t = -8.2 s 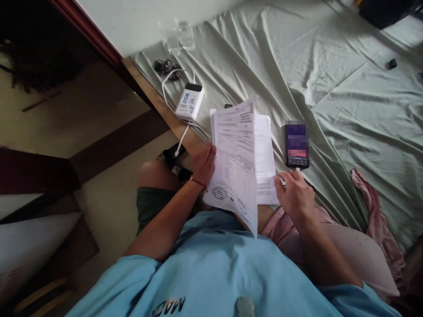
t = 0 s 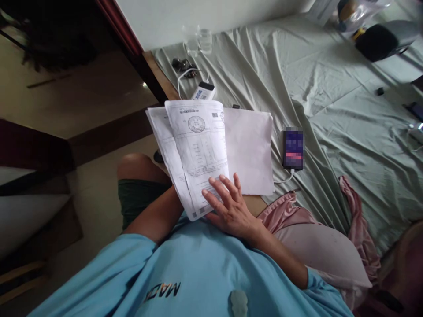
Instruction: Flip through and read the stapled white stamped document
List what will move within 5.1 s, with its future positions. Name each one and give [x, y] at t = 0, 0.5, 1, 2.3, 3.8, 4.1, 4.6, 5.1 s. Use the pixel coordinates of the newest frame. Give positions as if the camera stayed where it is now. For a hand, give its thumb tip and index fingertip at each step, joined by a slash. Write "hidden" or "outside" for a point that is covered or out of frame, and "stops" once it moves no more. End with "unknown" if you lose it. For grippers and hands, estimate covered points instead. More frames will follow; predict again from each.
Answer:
stapled white stamped document: [215, 157] [217, 157] hidden [246, 174] [245, 177] [245, 177] [244, 177] [245, 170]
right hand: [206, 214]/[204, 191] [214, 211]/[226, 178] [259, 176]/[275, 162] [273, 165]/[268, 166] [271, 165]/[268, 173] [271, 165]/[270, 176] [270, 166]/[269, 176] [277, 165]/[272, 173]

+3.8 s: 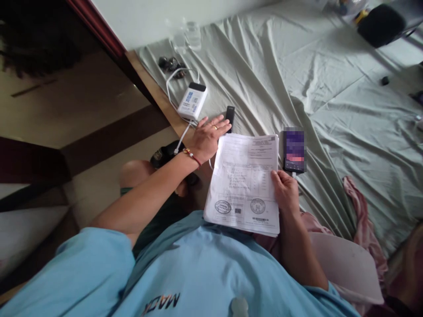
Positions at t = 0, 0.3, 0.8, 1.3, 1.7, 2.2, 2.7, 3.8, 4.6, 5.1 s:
stapled white stamped document: [244, 184] [244, 184] [243, 184] [244, 178] [249, 172] [241, 161] [238, 158] [234, 154] [231, 145] [231, 147]
left hand: [218, 132]/[234, 126] [219, 136]/[234, 130] [214, 135]/[231, 127] [199, 139]/[206, 145] [216, 154]/[213, 164] [213, 147]/[210, 155] [211, 144]/[208, 155] [205, 140]/[203, 151] unknown
right hand: [271, 171]/[268, 179] [271, 171]/[271, 181] [270, 172]/[270, 182] [278, 172]/[273, 179] [278, 171]/[272, 175] [274, 171]/[271, 170] [267, 173]/[266, 173] [267, 172]/[264, 175] [248, 194]/[249, 167] [247, 194]/[247, 170]

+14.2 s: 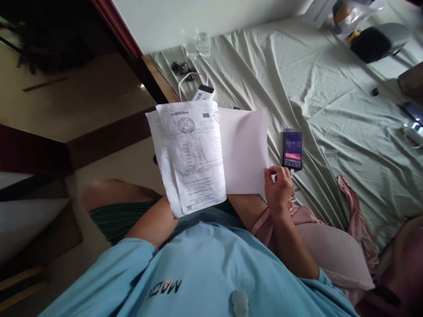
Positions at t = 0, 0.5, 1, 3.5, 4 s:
stapled white stamped document: [215, 156] [213, 157] hidden [240, 177] [237, 177]
right hand: [269, 170]/[268, 172] [246, 185]/[244, 189] [271, 170]/[272, 166] [267, 167]/[261, 169] [265, 169]/[263, 174]

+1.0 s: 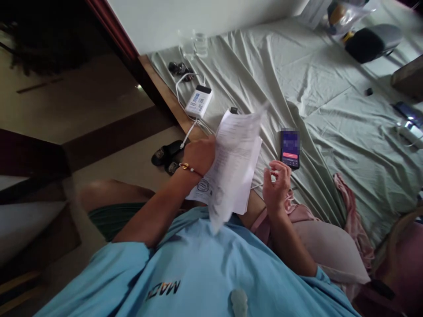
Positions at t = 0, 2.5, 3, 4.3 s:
right hand: [268, 169]/[269, 166] [265, 167]/[259, 168] [263, 168]/[261, 174] [269, 167]/[266, 173]

